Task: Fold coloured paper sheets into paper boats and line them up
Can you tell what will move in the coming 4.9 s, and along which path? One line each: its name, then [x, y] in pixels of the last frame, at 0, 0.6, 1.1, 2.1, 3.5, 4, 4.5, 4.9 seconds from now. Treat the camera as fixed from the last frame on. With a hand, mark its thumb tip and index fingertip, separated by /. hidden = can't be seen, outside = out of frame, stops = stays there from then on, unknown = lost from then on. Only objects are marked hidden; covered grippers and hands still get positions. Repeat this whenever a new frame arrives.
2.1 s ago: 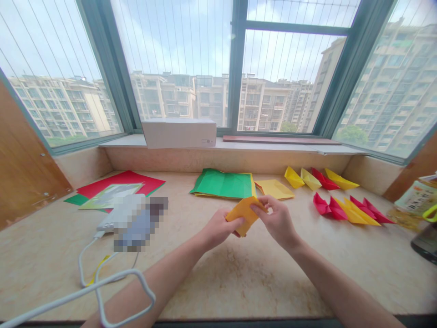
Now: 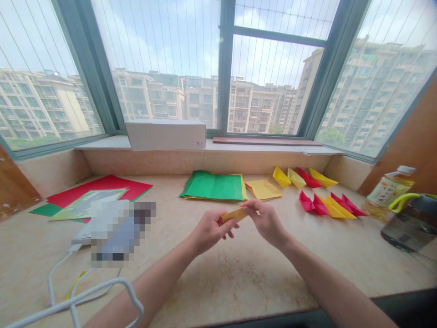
yellow folded paper sheet: [234, 215] [235, 212] [238, 215] [240, 235] [228, 222] [234, 221] [231, 221] [225, 216]
left hand: [238, 220]/[237, 226] [236, 213]/[233, 223] [233, 215]/[232, 235] [240, 225]/[236, 242] [234, 230]/[229, 221] [235, 228]/[233, 222] [229, 222]/[234, 222] [216, 208]/[223, 219]
right hand: [244, 207]/[240, 209] [246, 210]/[245, 226] [243, 217]/[242, 240] [241, 224]/[241, 248] [234, 230]/[230, 217] unknown

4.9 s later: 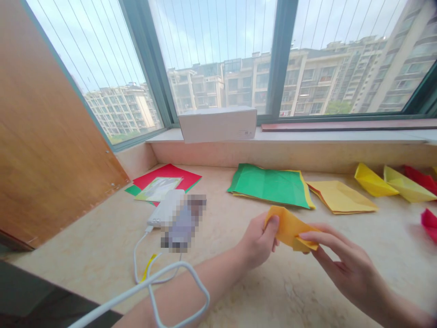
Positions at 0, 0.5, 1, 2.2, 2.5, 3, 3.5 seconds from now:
yellow folded paper sheet: [292, 229] [283, 218] [291, 220] [289, 223] [278, 215] [290, 234] [293, 219]
left hand: [280, 217]/[286, 229] [275, 208]/[273, 209] [278, 214]/[272, 200] [277, 209]/[276, 207] [265, 199]/[264, 195] [278, 209]/[275, 206] [270, 201]/[272, 198]
right hand: [311, 247]/[300, 237] [302, 231]/[294, 217] [319, 210]/[309, 213] [310, 222]/[300, 212] [301, 235]/[293, 218] [309, 224]/[294, 214] [317, 214]/[308, 207]

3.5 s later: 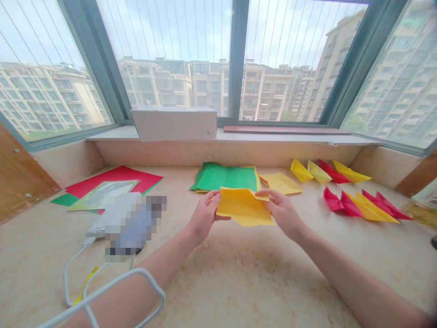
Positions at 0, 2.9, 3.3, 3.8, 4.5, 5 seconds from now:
yellow folded paper sheet: [243, 207] [248, 232] [248, 232] [247, 233] [245, 232] [242, 230]
left hand: [223, 194]/[227, 192] [238, 229]/[241, 227] [239, 230]/[241, 233] [239, 229]/[243, 232] stops
right hand: [260, 200]/[255, 195] [248, 217]/[247, 220] [246, 217]/[246, 220] [245, 215]/[244, 212] [247, 224]/[240, 226] [247, 220]/[241, 224]

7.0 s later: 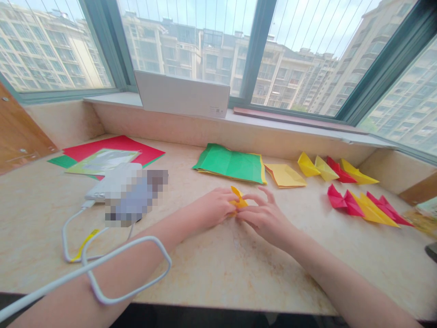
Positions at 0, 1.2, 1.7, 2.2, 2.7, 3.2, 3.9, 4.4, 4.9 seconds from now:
yellow folded paper sheet: [238, 200] [238, 208] [239, 205] [237, 202] [243, 220] [243, 220] [239, 219] [241, 208] [236, 204]
left hand: [236, 214]/[238, 217] [231, 215]/[237, 219] [228, 219]/[240, 222] [233, 223]/[238, 222] [235, 202]/[240, 193] [233, 209]/[233, 211] [230, 210]/[240, 200] [244, 192]/[243, 199] [240, 183]/[242, 184]
right hand: [245, 216]/[236, 222] [249, 227]/[237, 223] [251, 208]/[243, 204] [242, 221]/[237, 208] [252, 208]/[240, 201] [248, 209]/[241, 201] [246, 208]/[241, 199] [256, 191]/[249, 197] [252, 199]/[247, 204]

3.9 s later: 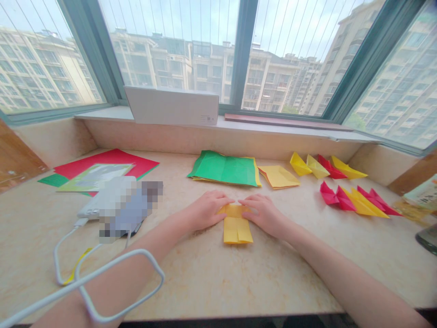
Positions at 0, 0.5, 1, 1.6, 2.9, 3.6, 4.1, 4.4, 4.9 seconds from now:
yellow folded paper sheet: [236, 224] [236, 213] [231, 209] [232, 216] [244, 221] [250, 227] [249, 226] [244, 215] [236, 205]
left hand: [227, 215]/[236, 205] [238, 197]/[237, 204] [232, 189]/[235, 189] [234, 191]/[235, 186] [245, 209]/[247, 218] [253, 214]/[252, 220] [251, 216]/[250, 218] [246, 206]/[245, 208] [232, 188]/[237, 192]
right hand: [243, 213]/[237, 204] [249, 196]/[243, 201] [246, 203]/[242, 209] [246, 208]/[244, 216] [248, 208]/[245, 205] [249, 199]/[244, 200] [252, 196]/[248, 204] [256, 192]/[246, 184] [257, 215]/[243, 196]

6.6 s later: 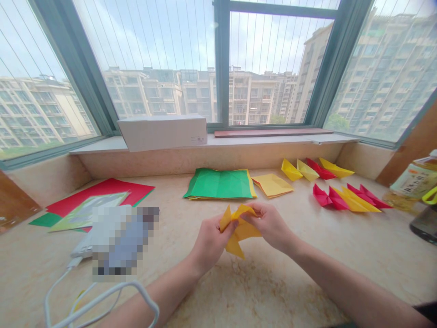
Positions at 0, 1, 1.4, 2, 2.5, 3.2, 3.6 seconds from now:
yellow folded paper sheet: [237, 228] [239, 240] [239, 235] [239, 236] [227, 215] [231, 215] [228, 215]
left hand: [239, 221]/[234, 234] [240, 232]/[238, 238] [241, 231]/[239, 234] [243, 223]/[240, 235] [225, 206]/[223, 209] [234, 213]/[228, 206] [236, 217]/[234, 211]
right hand: [240, 215]/[237, 215] [250, 226]/[244, 231] [242, 215]/[239, 213] [244, 218]/[239, 213] [240, 222]/[238, 205] [247, 209]/[243, 205] [250, 212]/[244, 213]

